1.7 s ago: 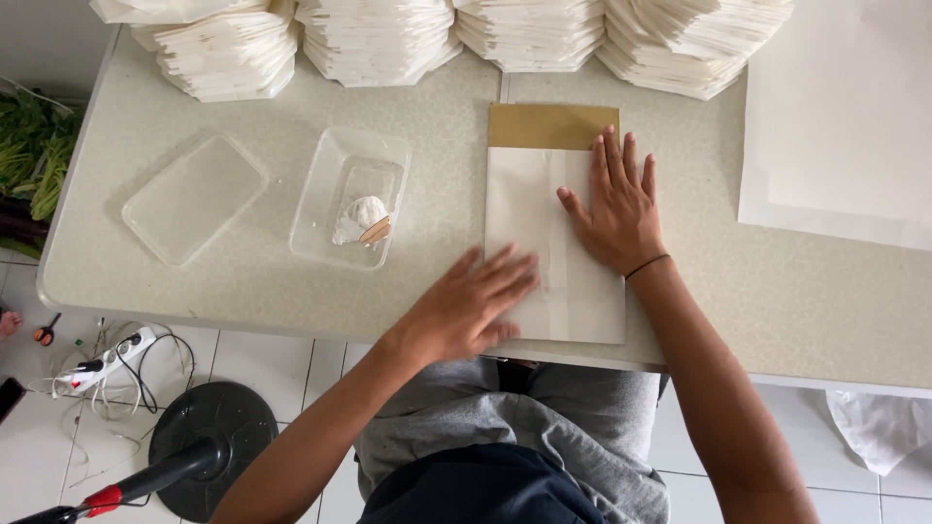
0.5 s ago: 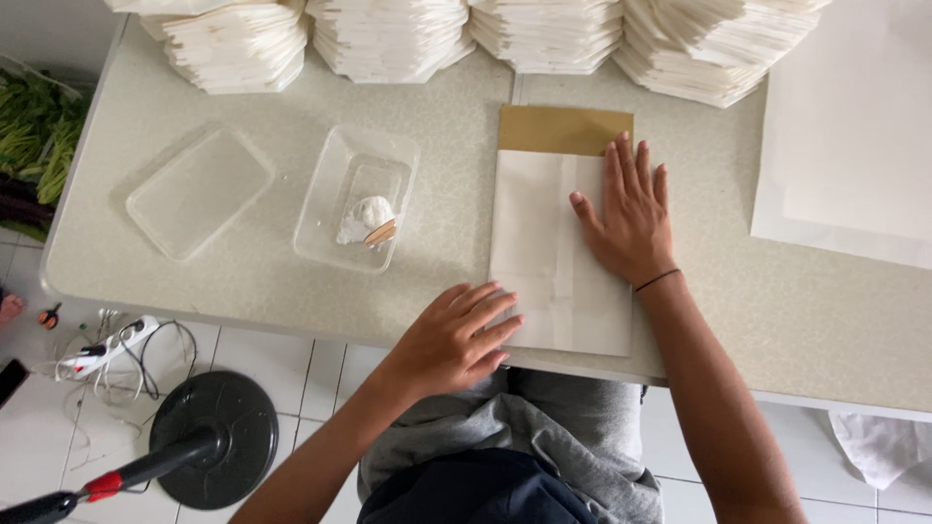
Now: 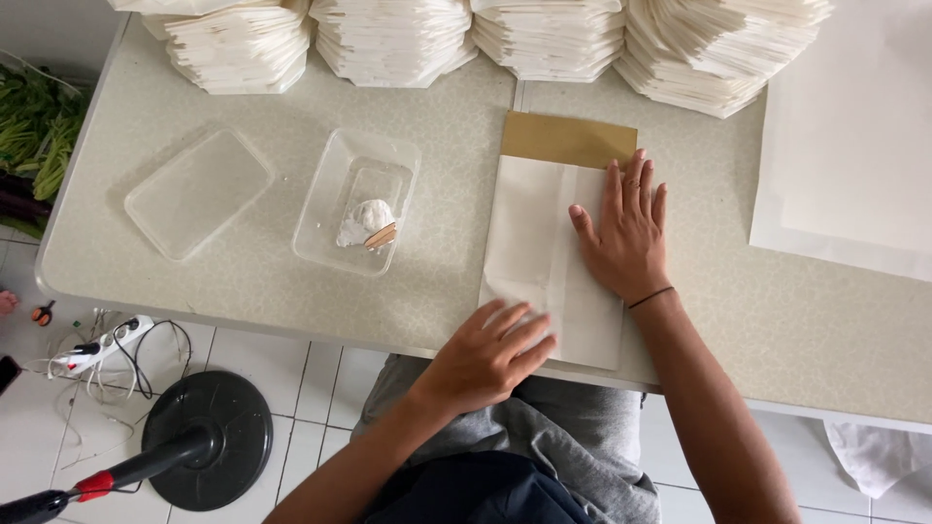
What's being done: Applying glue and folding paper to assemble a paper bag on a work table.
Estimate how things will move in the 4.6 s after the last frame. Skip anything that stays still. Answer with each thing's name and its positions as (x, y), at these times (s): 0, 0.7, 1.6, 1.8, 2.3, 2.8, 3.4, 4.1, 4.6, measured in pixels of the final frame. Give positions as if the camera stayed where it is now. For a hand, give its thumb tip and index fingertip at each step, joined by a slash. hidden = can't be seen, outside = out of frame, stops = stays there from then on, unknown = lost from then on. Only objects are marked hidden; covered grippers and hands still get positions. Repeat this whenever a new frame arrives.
left hand: (524, 343)/(555, 338) (516, 331)/(539, 320) (523, 312)/(543, 296) (523, 309)/(543, 295) (523, 306)/(548, 288) (520, 309)/(561, 294) (521, 304)/(547, 287) (514, 298)/(544, 289) (515, 289)/(539, 275)
right hand: (570, 204)/(613, 165) (587, 197)/(618, 166) (599, 197)/(622, 165) (604, 195)/(625, 163) (605, 195)/(626, 164) (605, 196)/(626, 165) (605, 197)/(625, 167) (607, 195)/(631, 167) (621, 196)/(639, 163)

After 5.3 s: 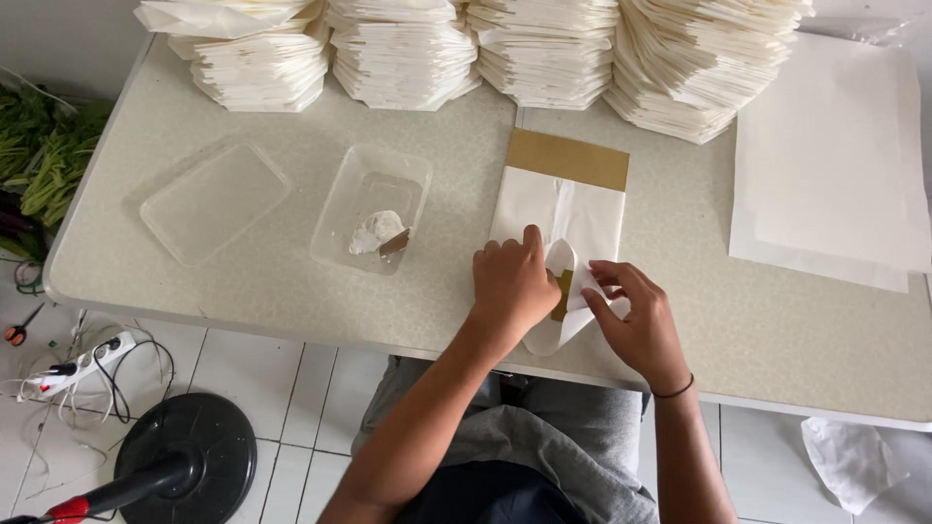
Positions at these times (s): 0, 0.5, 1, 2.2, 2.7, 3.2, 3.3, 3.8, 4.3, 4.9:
white paper bag with cardboard insert: (562, 233) (561, 233) (559, 232) (546, 217) stops
left hand: (540, 271)/(530, 256) (519, 262)/(534, 242) (535, 260)/(529, 260) (544, 270)/(537, 232) (561, 242)/(572, 210) (554, 240)/(569, 207) (553, 240)/(568, 200) (536, 258)/(545, 212) (542, 265)/(540, 220) (546, 265)/(544, 218)
right hand: (584, 292)/(591, 267) (577, 284)/(584, 265) (596, 277)/(608, 251) (543, 308)/(559, 247) (561, 302)/(572, 242) (567, 290)/(579, 237) (553, 294)/(575, 236) (549, 290)/(573, 232) (545, 280)/(566, 229) (540, 262)/(553, 217)

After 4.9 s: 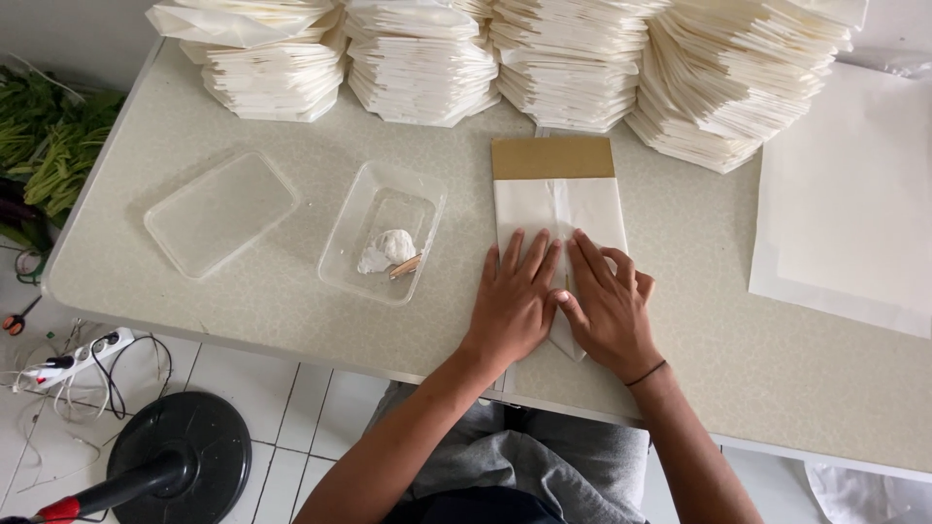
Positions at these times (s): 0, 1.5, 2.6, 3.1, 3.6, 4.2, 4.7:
right hand: (553, 292)/(568, 244) (553, 280)/(563, 241) (554, 280)/(566, 240) (557, 286)/(572, 244) (591, 323)/(617, 276) (569, 411)/(584, 339) (578, 380)/(581, 315)

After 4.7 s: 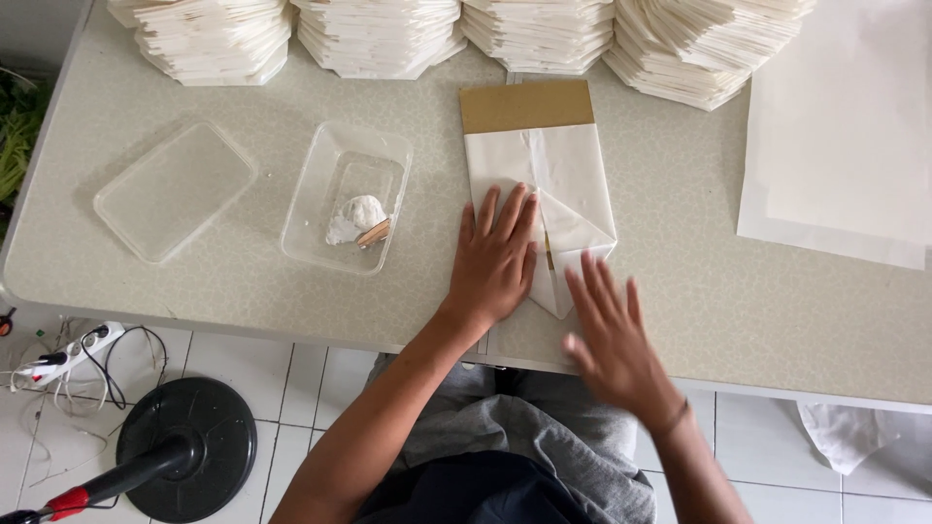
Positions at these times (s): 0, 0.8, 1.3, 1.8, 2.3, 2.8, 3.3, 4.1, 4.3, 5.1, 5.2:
white paper bag with cardboard insert: (539, 195) (536, 194) (536, 193) (537, 193) (537, 194) (540, 192) (539, 193) (541, 199) (544, 214) (545, 225) (546, 225)
left hand: (532, 246)/(535, 199) (528, 233)/(525, 190) (538, 240)/(534, 193) (552, 276)/(537, 223) (511, 259)/(521, 210) (489, 312)/(491, 254) (531, 346)/(534, 291) (555, 382)/(564, 318) (542, 375)/(554, 353) (521, 256)/(521, 228) (521, 256)/(520, 230)
right hand: (561, 337)/(563, 271) (541, 232)/(529, 188) (542, 231)/(532, 185) (541, 230)/(524, 197) (542, 229)/(527, 193) (542, 230)/(529, 194) (543, 229)/(528, 193) (543, 235)/(530, 197) (549, 254)/(546, 201) (549, 270)/(559, 240) (548, 269)/(555, 244)

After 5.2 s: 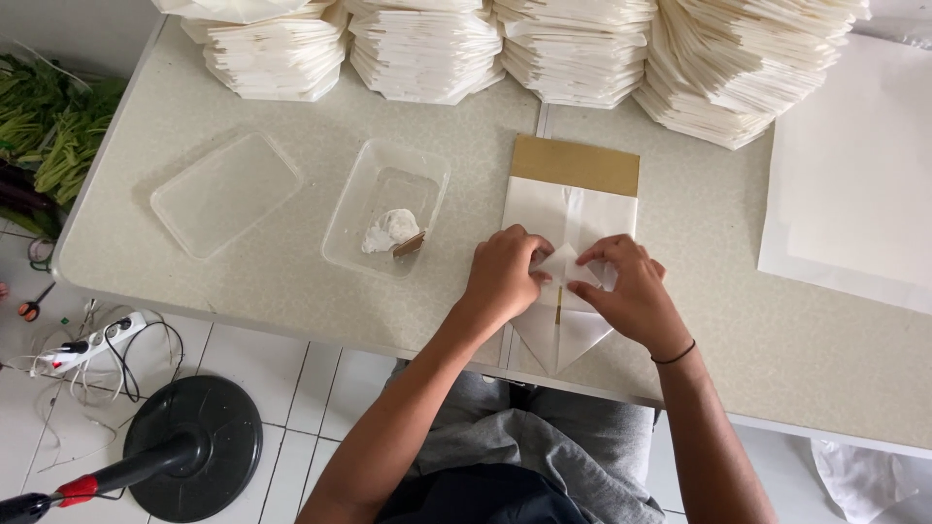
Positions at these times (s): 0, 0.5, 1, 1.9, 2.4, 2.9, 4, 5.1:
left hand: (544, 276)/(544, 251) (550, 273)/(551, 262) (545, 278)/(550, 270) (556, 270)/(554, 263) (544, 276)/(549, 268) (543, 281)/(550, 287) (550, 282)/(550, 292) (539, 301)/(545, 303)
right hand: (569, 289)/(578, 266) (574, 277)/(578, 261) (582, 289)/(572, 279) (578, 316)/(571, 301) (573, 329)/(561, 295) (574, 334)/(565, 299) (567, 310)/(567, 297) (577, 305)/(574, 297)

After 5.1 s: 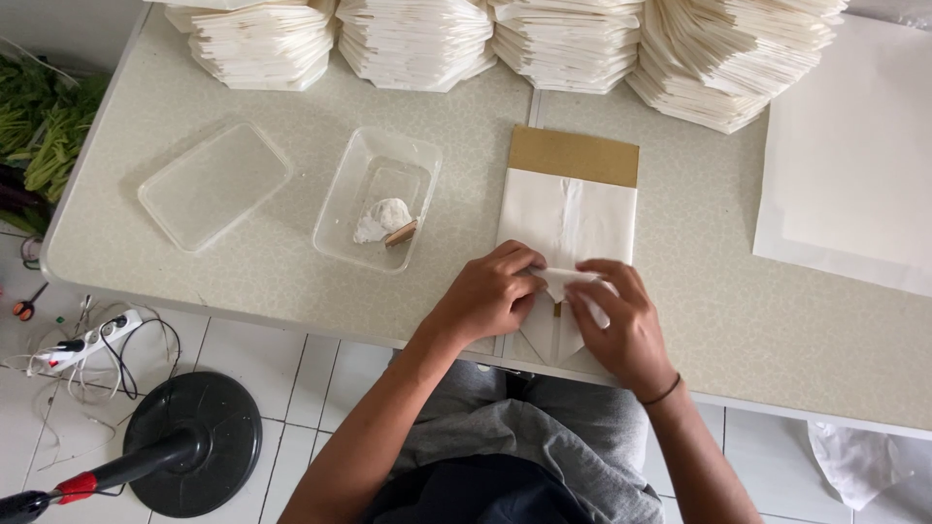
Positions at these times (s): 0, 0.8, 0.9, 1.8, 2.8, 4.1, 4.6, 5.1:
left hand: (532, 290)/(539, 293) (541, 290)/(546, 269) (542, 292)/(545, 267) (521, 285)/(518, 269) (520, 268)/(525, 246) (531, 275)/(524, 284) (531, 292)/(534, 298) (523, 273)/(536, 274)
right hand: (570, 294)/(568, 286) (568, 293)/(557, 273) (567, 295)/(558, 271) (590, 297)/(587, 275) (585, 296)/(580, 269) (584, 296)/(579, 269) (585, 295)/(566, 270) (584, 296)/(583, 271)

